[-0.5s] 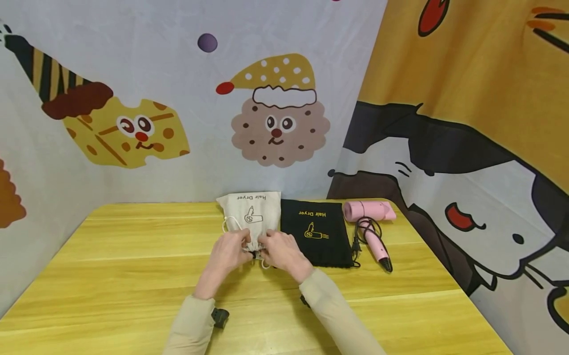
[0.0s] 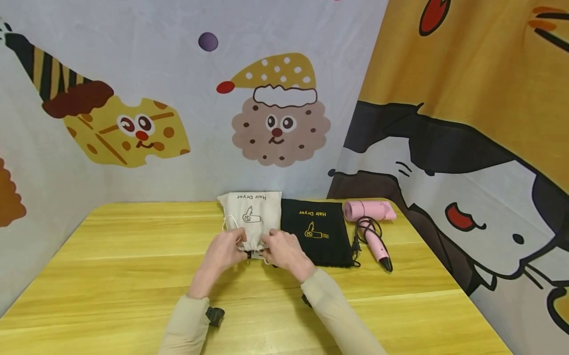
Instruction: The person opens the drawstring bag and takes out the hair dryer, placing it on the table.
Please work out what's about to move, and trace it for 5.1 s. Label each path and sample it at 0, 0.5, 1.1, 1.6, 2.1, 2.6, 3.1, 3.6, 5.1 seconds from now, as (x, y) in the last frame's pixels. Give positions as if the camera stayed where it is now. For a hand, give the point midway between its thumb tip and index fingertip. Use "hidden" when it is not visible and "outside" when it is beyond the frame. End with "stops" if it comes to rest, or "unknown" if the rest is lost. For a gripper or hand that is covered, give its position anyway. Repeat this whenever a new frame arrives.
left hand: (244, 252) (242, 251) (240, 250) (237, 251) (238, 253) (237, 253) (231, 253) (227, 253) (220, 250)
right hand: (267, 249) (271, 249) (272, 251) (273, 250) (274, 253) (274, 252) (274, 251) (278, 249) (285, 247)

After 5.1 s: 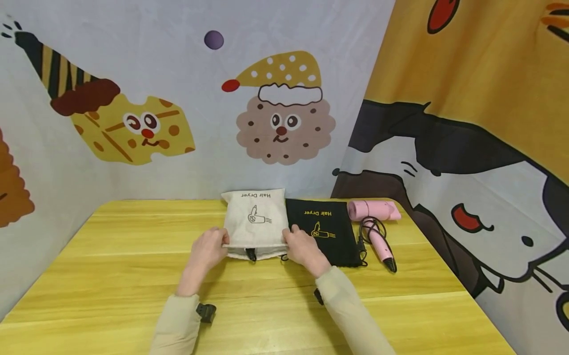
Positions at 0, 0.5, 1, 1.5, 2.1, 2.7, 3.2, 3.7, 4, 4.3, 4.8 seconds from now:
beige drawstring bag: (255, 221) (255, 221) (255, 217) (255, 219) (254, 222) (249, 232) (249, 233) (249, 236) stops
left hand: (223, 249) (227, 248) (251, 241) (250, 242) (247, 244) (227, 248) (228, 246) (227, 246) (226, 247) (221, 250) (217, 248)
right hand: (288, 246) (260, 243) (263, 224) (259, 227) (279, 232) (292, 227) (299, 221) (303, 228) (307, 229) (310, 229) (300, 226)

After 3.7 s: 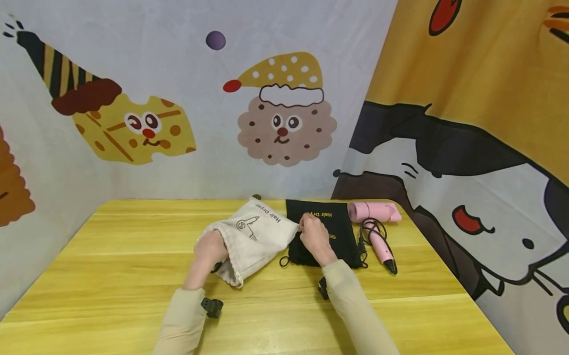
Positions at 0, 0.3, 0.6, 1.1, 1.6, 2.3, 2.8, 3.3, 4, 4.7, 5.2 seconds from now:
white hair dryer with black cord: hidden hidden hidden (217, 248) (219, 243) (214, 245) (202, 251) (206, 257) (212, 253) (216, 252) (211, 252)
left hand: (227, 246) (226, 248) (221, 251) (218, 248) (222, 244) (216, 248) (201, 255) (206, 261) (212, 258) (216, 257) (209, 254)
right hand: (304, 229) (308, 230) (311, 230) (300, 227) (295, 243) (294, 244) (295, 245) (293, 245) (282, 237) (279, 239) (278, 240)

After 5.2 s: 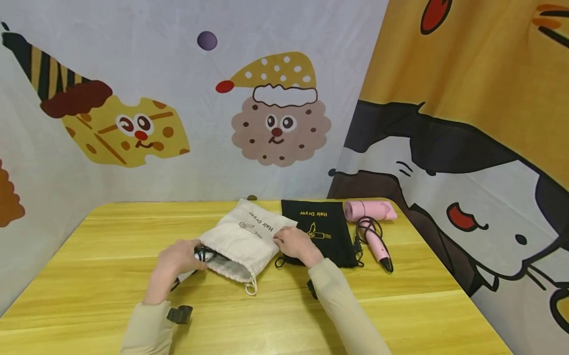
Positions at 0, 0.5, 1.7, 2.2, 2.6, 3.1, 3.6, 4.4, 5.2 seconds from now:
left hand: (204, 256) (198, 257) (196, 258) (197, 255) (192, 265) (189, 269) (195, 262) (204, 261) (191, 263)

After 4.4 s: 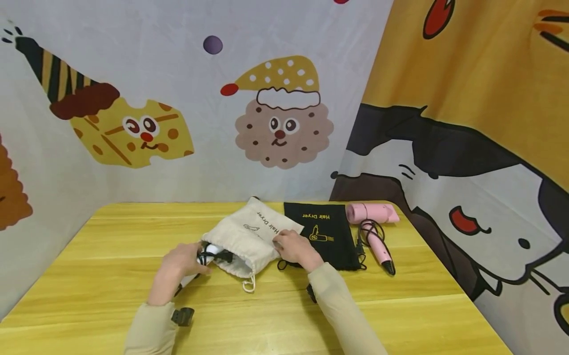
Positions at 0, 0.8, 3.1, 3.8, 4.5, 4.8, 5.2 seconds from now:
white hair dryer with black cord: (217, 252) (217, 256) hidden (219, 270) (215, 281) (214, 279) (211, 255)
left hand: (207, 262) (195, 263) unknown
right hand: (274, 246) (274, 247) (276, 248) (264, 262) (266, 261) stops

